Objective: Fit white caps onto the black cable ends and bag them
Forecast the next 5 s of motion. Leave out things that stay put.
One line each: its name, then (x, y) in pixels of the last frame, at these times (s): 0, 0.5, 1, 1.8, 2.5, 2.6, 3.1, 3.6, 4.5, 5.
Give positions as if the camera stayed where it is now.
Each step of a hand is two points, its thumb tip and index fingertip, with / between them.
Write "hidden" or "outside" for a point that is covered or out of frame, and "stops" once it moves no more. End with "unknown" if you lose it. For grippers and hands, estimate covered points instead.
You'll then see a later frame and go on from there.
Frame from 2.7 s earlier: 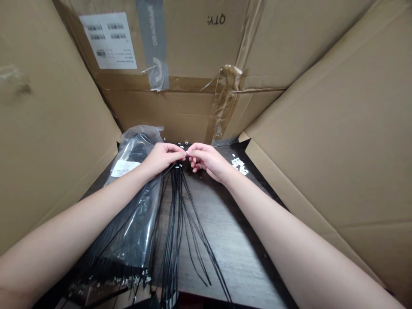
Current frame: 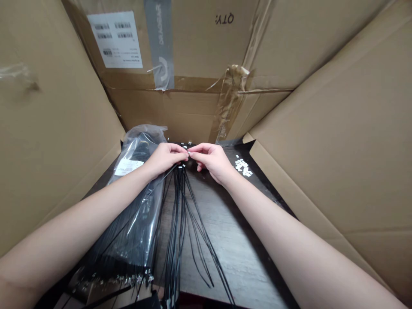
thin black cable: (147, 197) (146, 197) (147, 197) (147, 197) (147, 199) (147, 199) (146, 197) (145, 197) (140, 202) (140, 203)

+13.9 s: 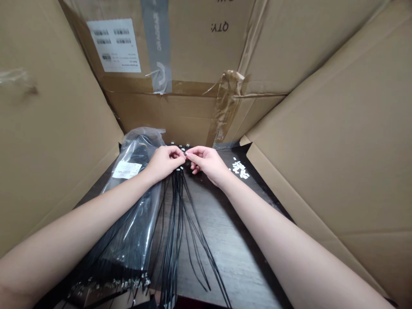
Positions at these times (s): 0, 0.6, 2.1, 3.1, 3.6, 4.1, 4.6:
thin black cable: (140, 204) (139, 205) (139, 205) (156, 196) (154, 192) (155, 196) (151, 197)
left hand: (186, 159)/(185, 162) (186, 158)/(184, 161) (187, 158)/(184, 161) (178, 169)/(179, 171) (177, 152)/(176, 153) (182, 149)/(179, 148) (189, 157)/(184, 152)
right hand: (182, 154)/(186, 156) (184, 157)/(187, 155) (185, 157)/(185, 153) (190, 151)/(192, 150) (189, 152)/(191, 150) (188, 153)/(187, 150) (183, 157)/(186, 155)

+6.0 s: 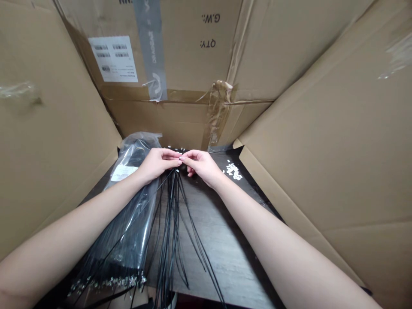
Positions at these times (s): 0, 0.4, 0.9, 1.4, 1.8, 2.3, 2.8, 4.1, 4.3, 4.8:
thin black cable: (147, 204) (152, 210) (150, 202) (145, 203) (145, 208) (149, 218) (146, 208) (142, 212) stops
left hand: (185, 163)/(184, 158) (189, 171)/(182, 164) (187, 160)/(181, 159) (189, 163)/(185, 166) (191, 164)/(187, 169) (191, 175)/(188, 170) (181, 168)/(178, 161) (65, 269)/(68, 275) (68, 273)/(73, 287) (73, 275)/(70, 291)
right hand: (177, 157)/(182, 160) (184, 149)/(190, 154) (190, 148)/(194, 151) (190, 146)/(192, 152) (188, 146)/(193, 152) (189, 152)/(194, 153) (184, 157)/(186, 152) (177, 164)/(178, 171) stops

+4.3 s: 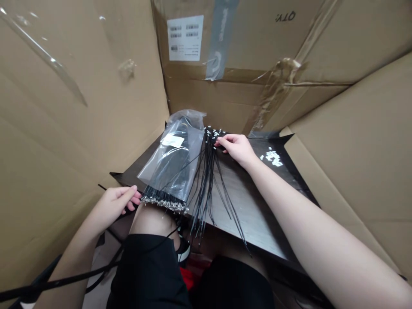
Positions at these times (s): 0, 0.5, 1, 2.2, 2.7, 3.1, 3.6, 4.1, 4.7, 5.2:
thin black cable: (180, 171) (180, 171) (178, 172) (178, 173) (179, 173) (178, 171) (178, 169) (178, 169) (193, 173) (200, 165)
thin black cable: hidden hidden hidden (138, 197) (143, 201) (147, 204) (153, 209) (169, 191) (187, 171) (185, 161)
left hand: (141, 186)/(139, 198) (145, 187)/(140, 198) (143, 192)/(138, 201) (128, 211)/(129, 222) unknown
right hand: (217, 139)/(216, 145) (218, 138)/(216, 144) (217, 138)/(216, 145) (217, 138)/(216, 144) (217, 138)/(215, 144) (216, 137)/(215, 144) (218, 136)/(216, 143) (218, 136)/(216, 143) (224, 130)/(222, 139) (242, 124)/(233, 129)

